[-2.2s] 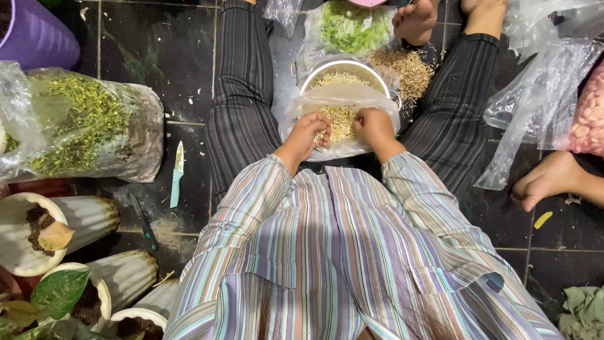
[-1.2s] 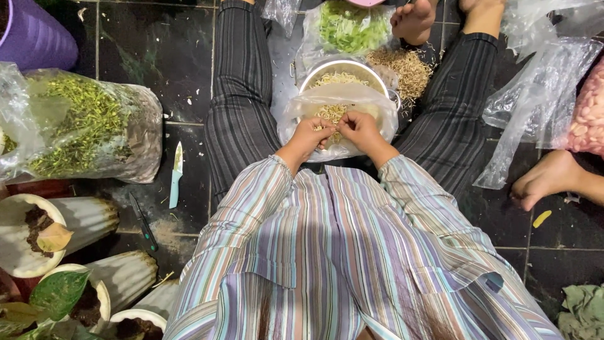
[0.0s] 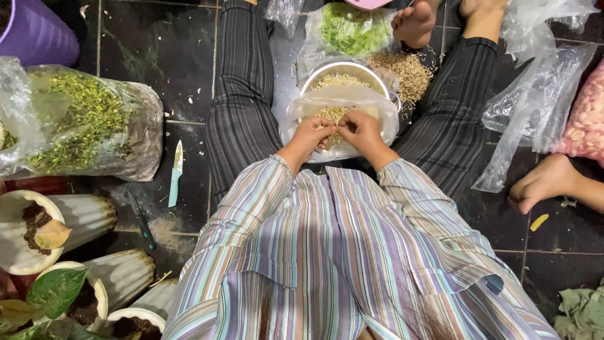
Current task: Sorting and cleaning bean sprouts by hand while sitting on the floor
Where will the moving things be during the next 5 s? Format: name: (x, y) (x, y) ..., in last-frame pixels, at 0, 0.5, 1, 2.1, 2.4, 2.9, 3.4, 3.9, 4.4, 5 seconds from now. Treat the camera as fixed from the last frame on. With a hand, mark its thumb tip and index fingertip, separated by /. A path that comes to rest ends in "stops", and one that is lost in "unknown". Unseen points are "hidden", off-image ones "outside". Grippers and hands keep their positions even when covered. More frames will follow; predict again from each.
left hand: (335, 129)/(335, 125) (334, 130)/(333, 128) (331, 131)/(333, 129) (332, 125)/(330, 119) (331, 127)/(331, 123) (313, 114)/(315, 112) (319, 115)/(318, 117) (323, 117)/(321, 118) (330, 124)/(328, 124) (320, 120)/(322, 116)
right hand: (339, 130)/(341, 126) (337, 128)/(337, 126) (343, 121)/(343, 119) (334, 126)/(335, 125) (332, 121)/(334, 121) (354, 113)/(350, 108) (335, 124)/(335, 118) stops

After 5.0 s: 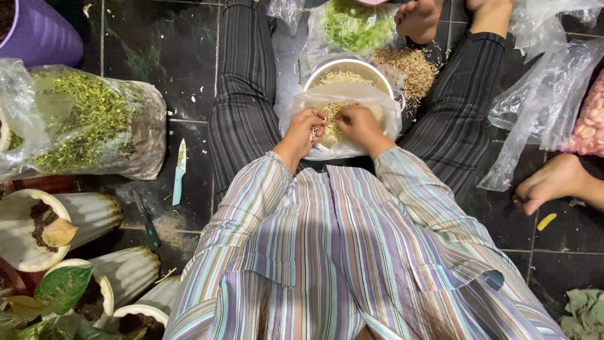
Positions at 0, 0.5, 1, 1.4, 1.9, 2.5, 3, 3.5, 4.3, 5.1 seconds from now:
left hand: (321, 119)/(323, 115) (326, 117)/(327, 116) (325, 115)/(325, 114) (325, 117)/(327, 114) (327, 117)/(326, 119) (313, 111)/(315, 113) (320, 113)/(318, 110) (332, 124)/(331, 122) (331, 127)/(331, 124) (324, 115)/(321, 118)
right hand: (336, 124)/(337, 119) (344, 114)/(346, 116) (338, 123)/(338, 119) (337, 121)/(337, 116) (333, 123)/(332, 117) (350, 115)/(346, 113) (343, 108)/(343, 109) (337, 115)/(340, 116) (335, 118)/(337, 118) (338, 123)/(339, 125)

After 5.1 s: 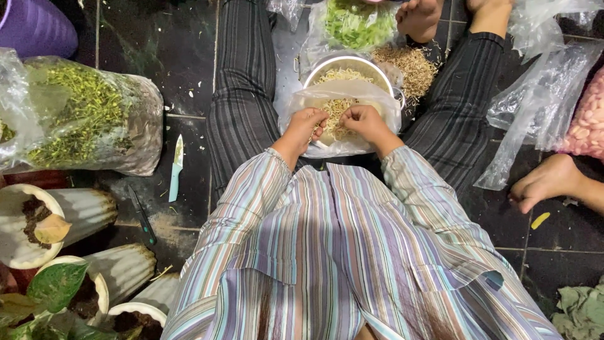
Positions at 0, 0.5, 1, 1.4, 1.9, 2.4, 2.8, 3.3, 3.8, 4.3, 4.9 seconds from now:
left hand: (326, 113)/(324, 116) (329, 118)/(328, 120) (319, 112)/(320, 110) (322, 112)/(321, 113) (329, 118)/(327, 121) (327, 111)/(325, 114) (319, 111)/(324, 111) (327, 116)/(327, 116) (329, 116)/(327, 115) (332, 128)/(331, 126) (322, 109)/(321, 113)
right hand: (340, 122)/(341, 124) (334, 127)/(335, 124) (338, 128)/(337, 126) (336, 129)/(338, 125) (335, 127)/(336, 123) (343, 114)/(345, 111) (337, 127)/(333, 122) (340, 116)/(342, 114) (334, 119)/(334, 114) (333, 121)/(335, 119) (333, 131)/(334, 128)

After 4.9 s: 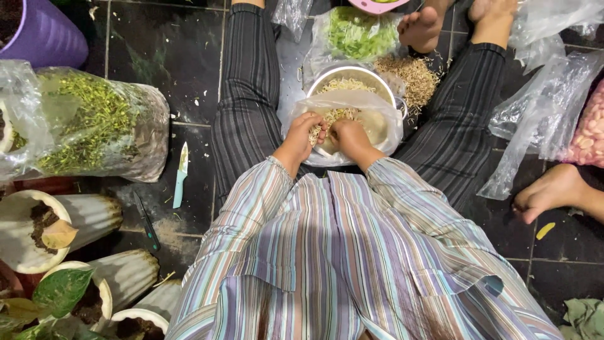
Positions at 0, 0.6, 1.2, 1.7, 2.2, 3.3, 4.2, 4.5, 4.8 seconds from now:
left hand: (321, 116)/(320, 119) (330, 127)/(330, 124) (330, 133)/(332, 131) (321, 121)/(324, 121) (325, 120)/(326, 123) (331, 122)/(330, 126) (323, 111)/(328, 120) (324, 112)/(328, 120) (334, 124)/(331, 125)
right hand: (332, 137)/(334, 134) (332, 131)/(334, 123) (337, 126)/(337, 125) (349, 136)/(351, 132) (351, 133)/(354, 130) (350, 127)/(349, 126) (341, 130)/(344, 125) (339, 133)/(342, 127) (336, 131)/(339, 126)

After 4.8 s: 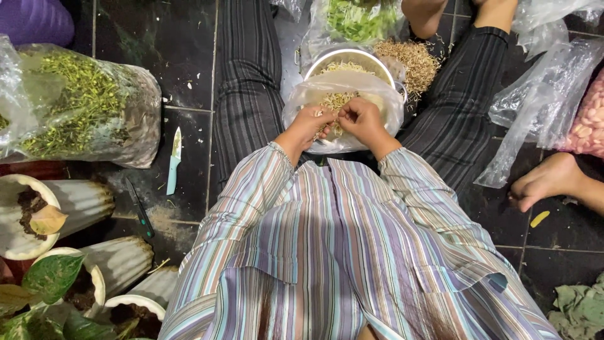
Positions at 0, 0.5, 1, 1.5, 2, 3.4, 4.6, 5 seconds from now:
left hand: (334, 114)/(332, 115) (333, 111)/(332, 114) (330, 108)/(328, 111) (326, 104)/(324, 106) (334, 112)/(332, 110) (326, 105)/(329, 109) (334, 115)/(331, 112) (330, 113)/(333, 111)
right hand: (337, 121)/(340, 116) (339, 119)/(340, 115) (350, 108)/(349, 107) (339, 120)/(341, 115) (339, 116)/(340, 113) (350, 120)/(351, 119) (365, 109)/(364, 103) (354, 125)/(354, 122)

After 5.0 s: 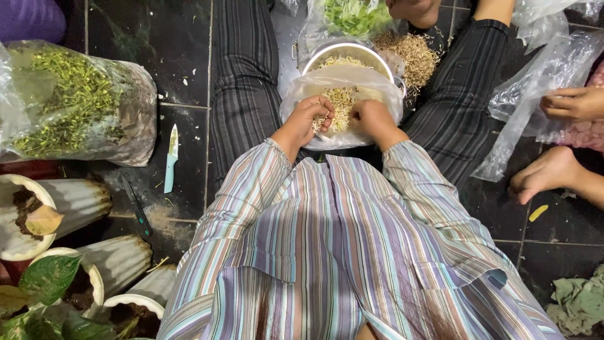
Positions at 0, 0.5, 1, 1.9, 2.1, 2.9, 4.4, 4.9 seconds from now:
left hand: (328, 109)/(331, 106) (335, 111)/(337, 110) (335, 107)/(335, 110) (332, 110)/(331, 107) (335, 112)/(332, 109) (333, 118)/(333, 113) (333, 109)/(330, 107) (337, 123)/(333, 122)
right hand: (353, 121)/(353, 117) (349, 110)/(350, 105) (348, 113)/(348, 103) (341, 114)/(340, 110) (339, 111)/(338, 106) (337, 111)/(340, 110) (338, 111)/(340, 107) (337, 116)/(337, 115)

